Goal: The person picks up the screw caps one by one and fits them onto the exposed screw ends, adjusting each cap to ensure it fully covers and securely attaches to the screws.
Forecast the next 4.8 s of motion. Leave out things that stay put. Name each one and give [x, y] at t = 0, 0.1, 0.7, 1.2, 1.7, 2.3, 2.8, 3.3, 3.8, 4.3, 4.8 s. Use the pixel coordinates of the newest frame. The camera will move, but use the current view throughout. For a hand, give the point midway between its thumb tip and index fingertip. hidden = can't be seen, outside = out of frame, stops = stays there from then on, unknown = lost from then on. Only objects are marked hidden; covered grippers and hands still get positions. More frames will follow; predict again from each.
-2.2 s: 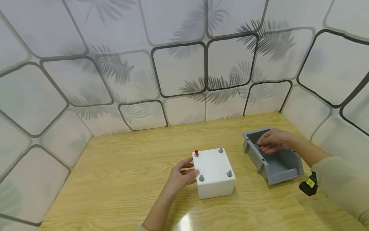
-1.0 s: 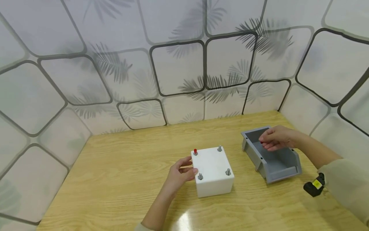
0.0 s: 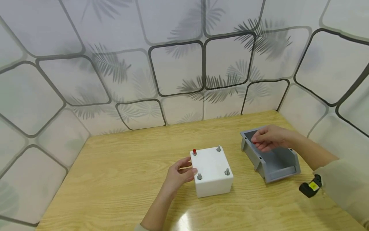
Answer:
small red screw cap: [254, 143] [253, 143] [249, 140] [247, 140] [241, 142] [235, 144] [228, 147] [221, 152] [212, 159] [204, 166] [200, 173]
right hand: [252, 142] [251, 142] [247, 139] [244, 138] [239, 141] [232, 143] [227, 146] [218, 151] [210, 158] [202, 165] [197, 172]

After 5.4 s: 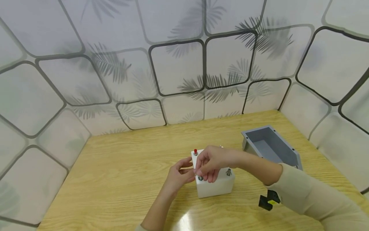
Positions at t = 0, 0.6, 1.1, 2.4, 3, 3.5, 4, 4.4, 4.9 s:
right hand: [198, 174] [198, 176] [198, 176] [201, 168] [208, 159] [215, 154] [224, 149] [229, 147] [236, 145]

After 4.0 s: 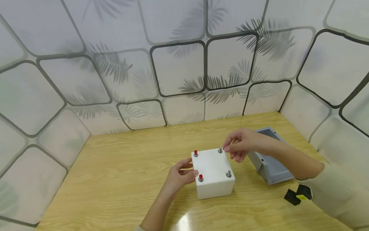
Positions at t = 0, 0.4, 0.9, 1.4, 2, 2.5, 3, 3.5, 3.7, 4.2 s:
right hand: [225, 150] [229, 149] [236, 147] [245, 143] [249, 140] [255, 139] [257, 137] [257, 139] stops

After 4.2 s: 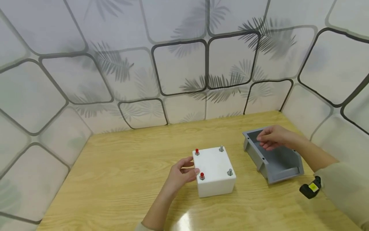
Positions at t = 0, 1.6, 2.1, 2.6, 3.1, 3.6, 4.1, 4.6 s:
right hand: [257, 140] [253, 148] unknown

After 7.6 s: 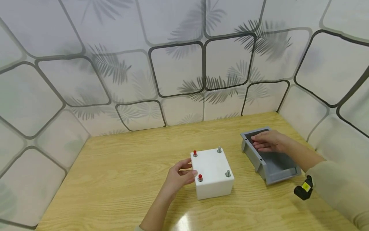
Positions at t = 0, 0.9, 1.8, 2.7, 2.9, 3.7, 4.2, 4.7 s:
small red screw cap: hidden [253, 133] [251, 130] [237, 135] [235, 135] [225, 139] [220, 144] [219, 146]
right hand: [252, 139] [252, 132] [250, 128] [235, 133] [232, 133] [223, 137] [218, 142] [216, 144]

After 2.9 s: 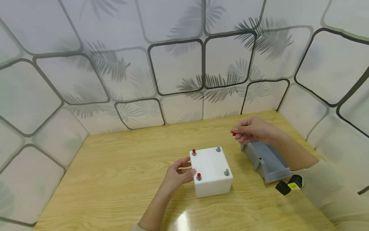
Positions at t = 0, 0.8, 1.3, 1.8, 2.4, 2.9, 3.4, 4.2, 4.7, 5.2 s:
small red screw cap: [234, 134] [224, 138] [219, 143] [218, 145] stops
right hand: [232, 132] [222, 136] [217, 140] [216, 143] [215, 145] [215, 147] [215, 147] [217, 142] [218, 138] [223, 135]

